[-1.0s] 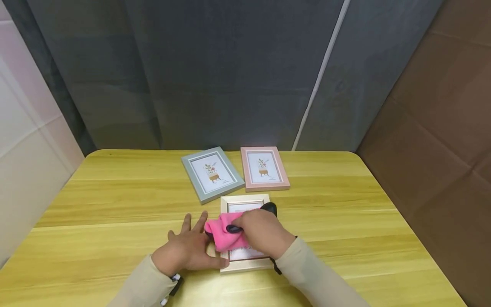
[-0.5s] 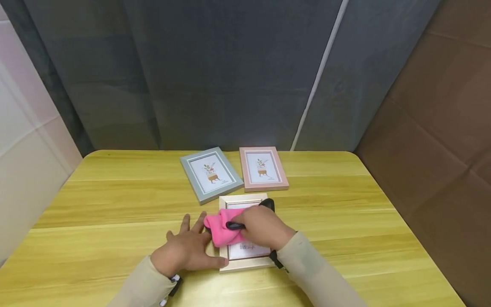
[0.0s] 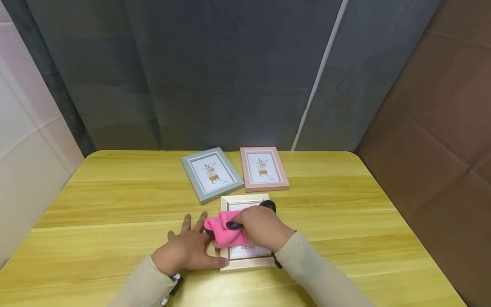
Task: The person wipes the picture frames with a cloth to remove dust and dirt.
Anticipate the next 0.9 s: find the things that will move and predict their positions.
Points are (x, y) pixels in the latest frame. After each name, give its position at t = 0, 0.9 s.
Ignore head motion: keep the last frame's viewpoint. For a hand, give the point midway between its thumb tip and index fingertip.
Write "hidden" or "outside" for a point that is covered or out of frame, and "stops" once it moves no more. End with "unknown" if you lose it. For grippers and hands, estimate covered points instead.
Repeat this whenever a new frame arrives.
pink and black cleaning cloth: (228, 229) (234, 251)
left hand: (213, 243) (214, 220)
right hand: (228, 227) (230, 248)

